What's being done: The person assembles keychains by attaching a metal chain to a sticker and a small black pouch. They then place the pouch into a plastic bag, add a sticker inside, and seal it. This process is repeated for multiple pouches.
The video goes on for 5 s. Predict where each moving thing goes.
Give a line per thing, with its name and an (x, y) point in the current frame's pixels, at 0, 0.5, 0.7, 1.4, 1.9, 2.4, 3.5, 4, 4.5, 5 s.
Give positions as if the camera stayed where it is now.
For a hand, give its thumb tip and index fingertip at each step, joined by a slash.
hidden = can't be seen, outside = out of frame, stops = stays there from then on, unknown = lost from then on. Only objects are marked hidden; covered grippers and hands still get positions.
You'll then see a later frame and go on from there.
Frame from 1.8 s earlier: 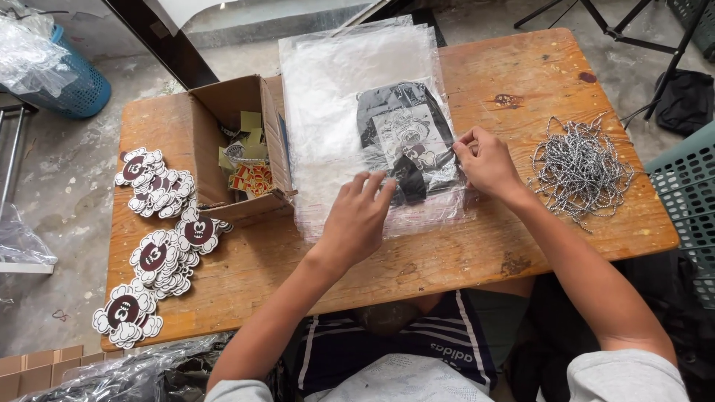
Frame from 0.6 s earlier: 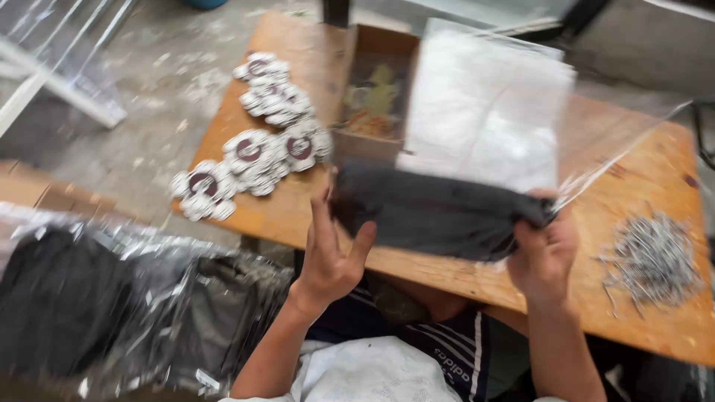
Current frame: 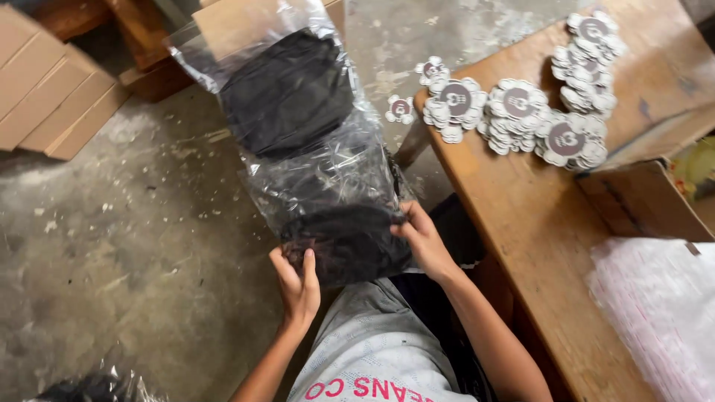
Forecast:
black pouch packed in clear plastic: (344, 242) (337, 201) (340, 200) (355, 217) stops
left hand: (306, 252)/(291, 248) (294, 202)/(280, 198) (300, 205)/(288, 201) outside/(539, 396) outside outside outside outside outside outside
right hand: (395, 229)/(393, 217) (372, 157)/(383, 147) (378, 154)/(383, 146) (545, 400)/(545, 393) outside outside outside outside outside outside

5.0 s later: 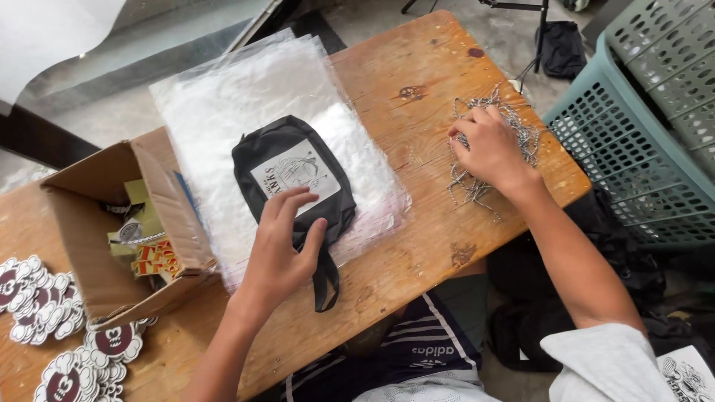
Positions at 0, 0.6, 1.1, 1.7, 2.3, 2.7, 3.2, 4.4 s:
metal ball chain: hidden (460, 96) (267, 207) hidden hidden hidden (297, 181) (293, 204)
maroon and white cartoon tag: hidden hidden hidden outside outside (266, 276) (280, 215) (280, 214)
left hand: (322, 222)/(318, 196) (307, 256)/(312, 236) (178, 382)/(179, 371) outside outside (264, 269)/(267, 262) (281, 217)/(282, 207) (284, 221)/(284, 210)
right hand: (455, 141)/(455, 136) (478, 64)/(479, 71) (281, 196)/(266, 208) (108, 388)/(37, 393) outside (289, 276)/(272, 274) (302, 176)/(298, 168) (298, 202)/(301, 207)

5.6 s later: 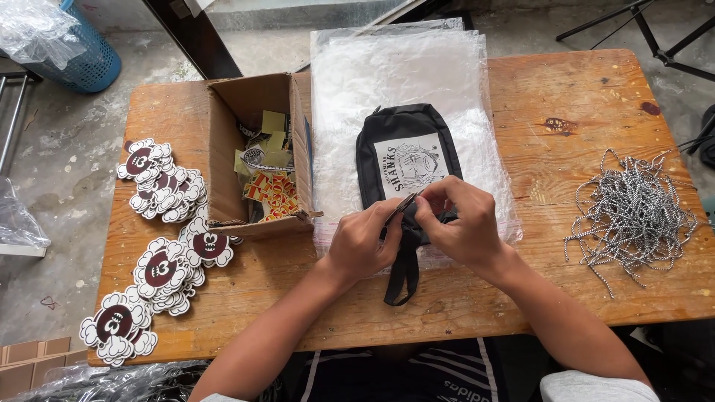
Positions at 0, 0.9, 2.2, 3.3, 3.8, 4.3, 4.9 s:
metal ball chain: (417, 198) (443, 190) (425, 231) (427, 215) (413, 209) (404, 207) (408, 217)
maroon and white cartoon tag: (398, 210) (425, 215) (441, 249) (436, 241) (434, 242) stops
left hand: (400, 213)/(410, 204) (403, 218)/(422, 211) (404, 226)/(397, 239) (402, 200)/(403, 213) (405, 211)/(408, 205) stops
right hand: (419, 196)/(423, 200) (453, 174)/(447, 173) (425, 234)/(431, 235) (438, 208)/(420, 197) (421, 196)/(415, 190) (408, 203)/(402, 198) (417, 210)/(412, 213)

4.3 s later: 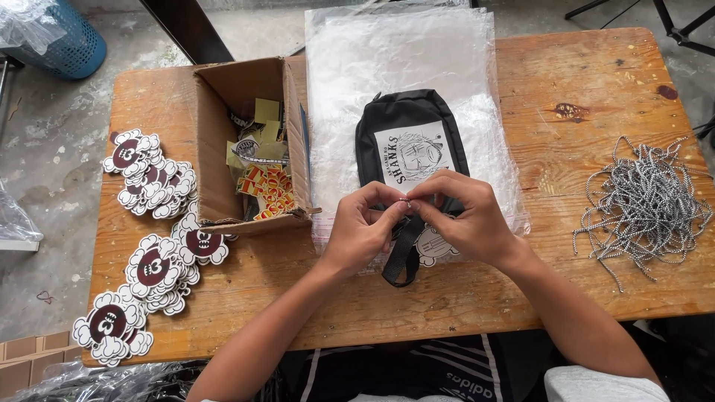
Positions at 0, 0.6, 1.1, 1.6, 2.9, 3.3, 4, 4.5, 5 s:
metal ball chain: (407, 203) (411, 214) stops
maroon and white cartoon tag: (435, 245) (439, 246) (435, 252) (437, 249) (435, 254) (430, 259) (428, 254) stops
left hand: (406, 204)/(408, 200) (409, 211)/(408, 204) (407, 212)/(417, 203) (402, 208)/(404, 216) (409, 214)/(413, 213) (406, 213)/(409, 208) (403, 209)/(409, 215) stops
right hand: (411, 200)/(405, 195) (421, 208)/(415, 210) (415, 207)/(413, 209) (418, 206)/(418, 209) (417, 213)/(415, 213) (420, 207)/(417, 215) (414, 212)/(415, 216) (418, 209)/(417, 212) (425, 208)/(424, 206)

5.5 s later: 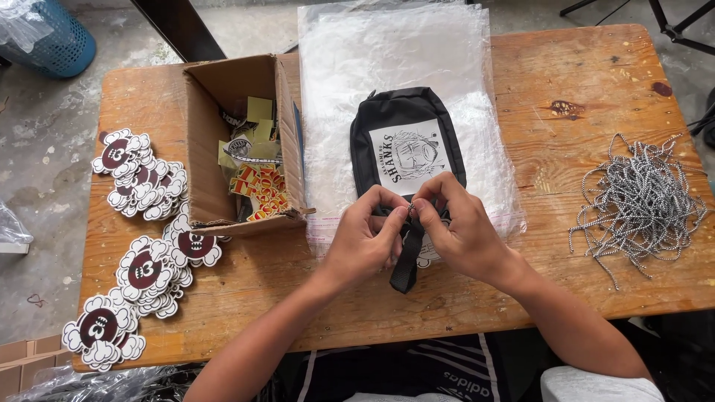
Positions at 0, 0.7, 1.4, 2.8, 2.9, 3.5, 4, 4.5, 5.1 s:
black pouch with Shanks patch: (407, 152) (407, 152) (403, 158) (474, 232) (478, 224) (507, 255) (536, 267) (502, 270) (439, 150)
metal ball chain: (410, 210) (415, 208) (408, 207) (498, 303) (503, 291) (537, 309) (573, 325) (550, 324) hidden
maroon and white cartoon tag: (429, 250) (431, 241) (438, 185) (464, 248) (472, 245) (506, 264) (533, 281) (507, 280) (440, 159)
clear plastic bag: hidden hidden hidden (407, 154) (407, 154) (407, 154) (409, 152) (439, 160) (446, 166)
left hand: (405, 210)/(409, 209) (400, 209)/(401, 209) (394, 210)/(392, 210) (473, 228)/(445, 224) (486, 229)/(458, 224) (396, 231)/(397, 214) (386, 212)/(384, 212) (417, 212)/(410, 216) (448, 241)/(449, 239)
right hand: (421, 202)/(418, 202) (438, 247)/(442, 222) (450, 194)/(438, 198) (554, 242)/(565, 219) (566, 277)/(538, 222) (538, 291)/(549, 264) (584, 312)/(586, 277) (554, 308)/(550, 272) (465, 193)/(463, 183)

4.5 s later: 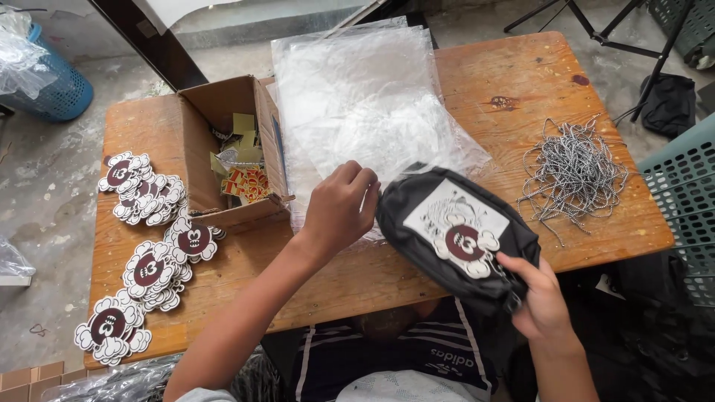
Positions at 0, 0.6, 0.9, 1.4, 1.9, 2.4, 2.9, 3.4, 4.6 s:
black pouch with Shanks patch: (458, 234) (400, 145) (405, 124) (401, 125) (406, 124) (401, 131) stops
maroon and white cartoon tag: (465, 243) (402, 153) (396, 118) (396, 124) (401, 123) (395, 139) stops
clear plastic bag: (380, 134) (383, 136) (378, 140) (376, 144) (376, 144) (364, 145) stops
left hand: (375, 185)/(370, 189) (397, 200)/(398, 198) (373, 198)/(372, 201) (342, 235)/(337, 207) (322, 233)/(321, 226) (378, 226)/(365, 200) (388, 215)/(370, 174) (276, 229)/(251, 205) (383, 250)/(372, 220)
right hand: (499, 256)/(496, 230) (423, 177)/(421, 169) (408, 154)/(402, 139) (411, 167)/(422, 164) (421, 192)/(438, 167) (456, 210)/(458, 194) (405, 192)/(411, 147) (236, 143)/(231, 142) (412, 178)/(404, 164)

